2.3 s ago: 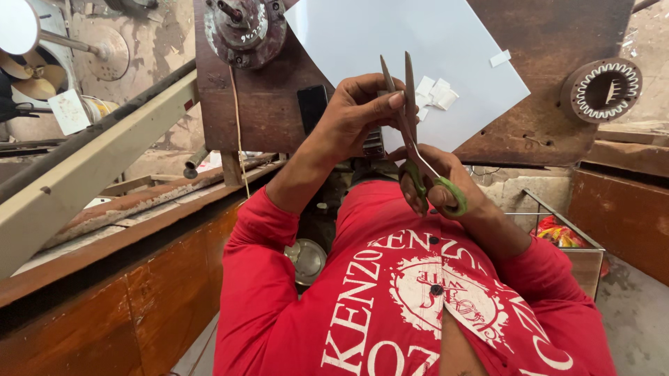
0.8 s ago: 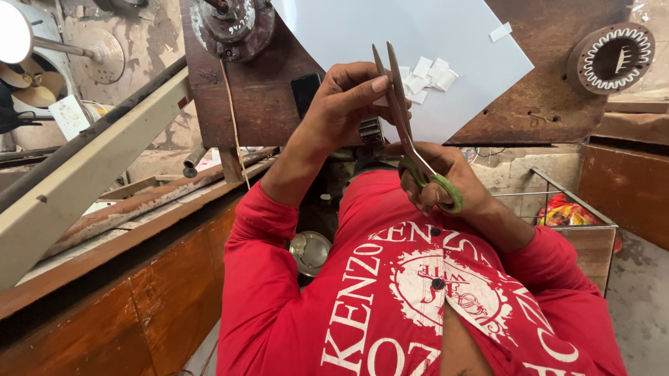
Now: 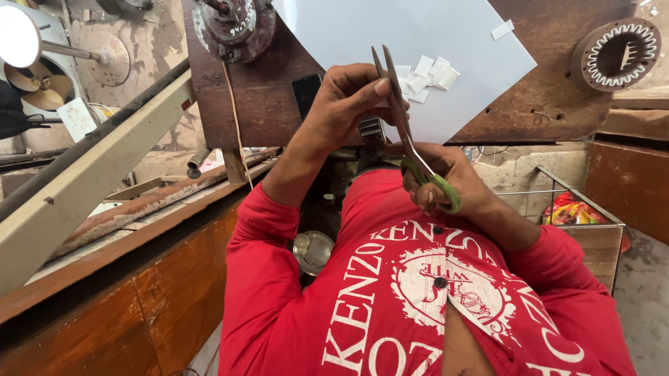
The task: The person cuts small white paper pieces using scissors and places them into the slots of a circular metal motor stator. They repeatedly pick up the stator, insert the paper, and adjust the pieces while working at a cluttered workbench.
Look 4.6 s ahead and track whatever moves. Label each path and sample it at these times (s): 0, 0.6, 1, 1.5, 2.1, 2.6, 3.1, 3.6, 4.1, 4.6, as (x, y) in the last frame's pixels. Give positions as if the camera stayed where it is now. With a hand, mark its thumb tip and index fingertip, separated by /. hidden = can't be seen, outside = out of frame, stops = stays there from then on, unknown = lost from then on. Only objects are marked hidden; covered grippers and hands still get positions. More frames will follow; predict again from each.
green-handled scissors: (409, 146) (481, 77) (512, 82) stops
dark slotted metal motor stator: (370, 128) (370, 128) (370, 128) (370, 128) (370, 128) (371, 110) (358, 119) stops
small white paper piece: (384, 100) (369, 80) (416, 110) (412, 117) (406, 129) (412, 120) (382, 132) hidden hidden hidden
left hand: (382, 84)/(396, 90) (364, 76)/(374, 63) (402, 113)/(404, 106) (403, 123)/(402, 113) (398, 129)/(396, 129) (364, 89)/(379, 99) (325, 114)/(349, 124) (337, 119)/(357, 128) (345, 119)/(361, 128) (345, 118)/(360, 129)
right hand: (424, 196)/(388, 151) (455, 116)/(473, 82) (447, 110)/(444, 99) (422, 122)/(423, 115) (413, 136)/(417, 132) (413, 127)/(419, 125) (390, 141)/(390, 138) (379, 136)/(382, 132) (386, 135)/(388, 130) (407, 108)/(412, 95)

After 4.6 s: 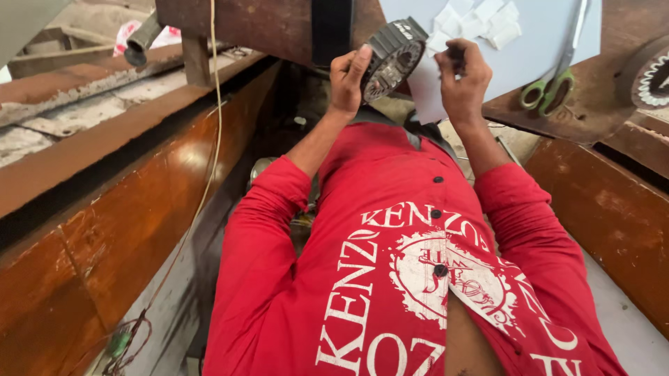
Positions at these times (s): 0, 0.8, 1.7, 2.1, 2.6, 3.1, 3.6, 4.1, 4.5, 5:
dark slotted metal motor stator: (393, 60) (397, 62) (388, 66) (383, 67) (383, 72) (403, 66) (396, 67) (396, 54) (432, 40) (421, 42)
small white paper piece: hidden (433, 66) (409, 72) (405, 78) hidden hidden hidden hidden hidden hidden
small white paper piece: hidden hidden hidden hidden hidden hidden hidden (460, 35) (458, 24) (413, 72)
left hand: (365, 50)/(377, 69) (355, 36)/(372, 56) (359, 34)/(373, 59) (359, 35)/(374, 60) (366, 42)/(373, 66) (369, 35)/(370, 66) (361, 31)/(374, 58) (360, 25)/(362, 57) (355, 19)/(370, 36) (355, 18)/(370, 32)
right hand: (435, 56)/(448, 43) (429, 76)/(441, 62) (403, 74)/(409, 75) (410, 85)/(414, 72) (402, 72)/(427, 59) (436, 49)/(433, 35) (426, 58)/(429, 43) (468, 34)/(472, 20) (456, 37)/(465, 34) (417, 86)/(422, 80)

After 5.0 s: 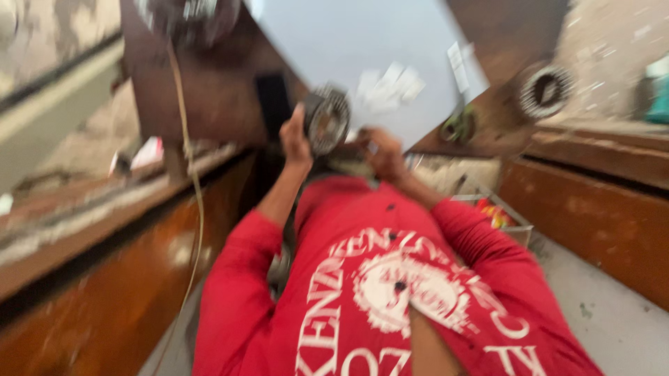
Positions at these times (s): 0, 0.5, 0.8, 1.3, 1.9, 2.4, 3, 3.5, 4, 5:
dark slotted metal motor stator: (326, 119) (330, 120) (329, 125) (327, 125) (328, 126) (331, 118) (336, 109) (337, 103) (363, 82) (363, 82)
small white paper piece: (352, 136) (342, 141) hidden hidden hidden hidden hidden hidden (367, 108) (359, 99)
left hand: (297, 107)/(312, 115) (302, 112)/(321, 122) (302, 119)/(320, 127) (301, 127)/(318, 137) (307, 112)/(317, 122) (321, 113)/(330, 122) (335, 114)/(315, 94) (331, 105)/(314, 97) (356, 99)/(358, 89) (356, 104)/(358, 101)
right hand: (359, 145)/(361, 140) (348, 144)/(351, 143) (342, 142)/(345, 139) (341, 148)/(340, 139) (348, 141)/(345, 132) (346, 130)/(363, 89) (346, 124)/(350, 118) (347, 124)/(356, 122) (378, 118)/(381, 114) (368, 104)/(364, 102)

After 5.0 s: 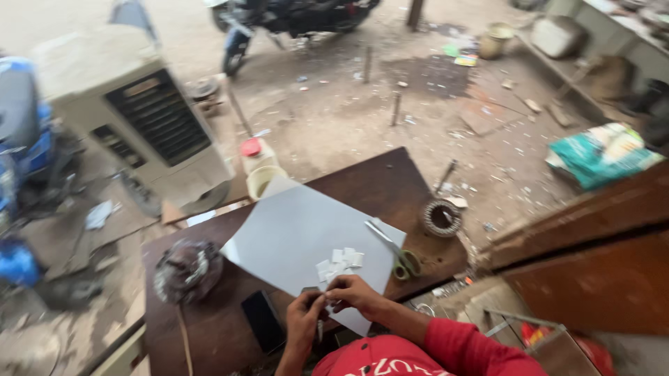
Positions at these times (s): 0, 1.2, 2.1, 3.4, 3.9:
left hand: (323, 297)/(325, 294) (323, 289)/(323, 286) (331, 287)/(332, 285) (330, 288)/(332, 285) (327, 281)/(326, 282)
right hand: (330, 293)/(329, 293) (340, 289)/(336, 284) stops

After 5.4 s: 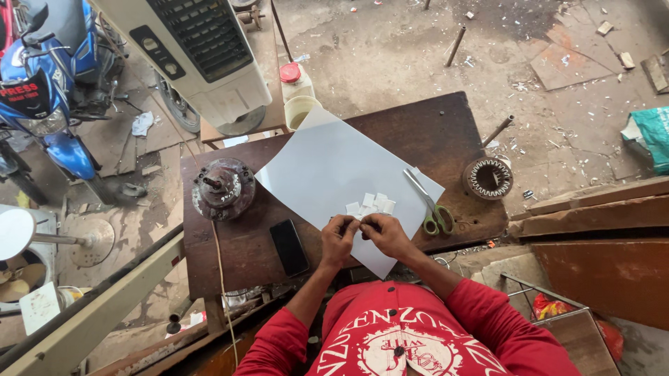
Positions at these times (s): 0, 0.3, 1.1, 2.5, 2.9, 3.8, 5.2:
small white paper piece: (361, 221) (360, 221) (352, 222) hidden (360, 237) (361, 231) (360, 229)
left hand: (357, 221)/(356, 222) (360, 222)/(357, 223) (345, 215)/(348, 216) (358, 230)/(356, 225) (352, 239)/(353, 234) (354, 228)/(351, 224) (355, 227)/(358, 226)

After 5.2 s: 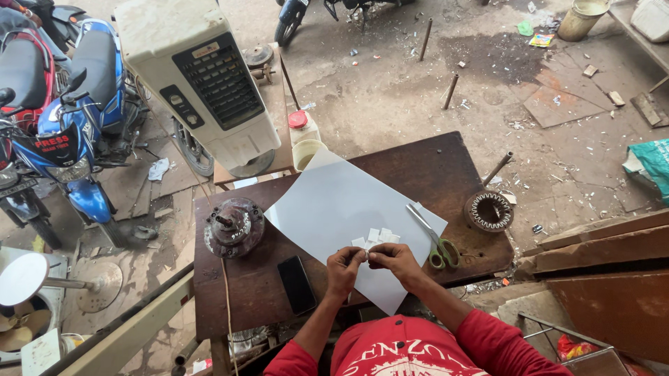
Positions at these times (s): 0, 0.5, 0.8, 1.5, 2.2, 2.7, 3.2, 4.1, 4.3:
dark slotted metal motor stator: (348, 279) (348, 279) (348, 279) (348, 279) hidden hidden (332, 269) (331, 280) (331, 280)
left hand: (362, 251)/(365, 251) (361, 252)/(364, 251) (361, 252)/(364, 252) (360, 254)/(357, 255) (364, 255)/(363, 251) (363, 256)/(363, 254) (335, 259)/(320, 248) (334, 265)/(327, 258) (333, 264)/(326, 257)
right hand: (372, 254)/(369, 252) (373, 255)/(368, 254) (370, 256)/(366, 254) (364, 260)/(365, 260) (374, 255)/(371, 249) (375, 259)/(373, 254) (372, 270)/(376, 266) (356, 290)/(357, 287) (353, 287)/(355, 286)

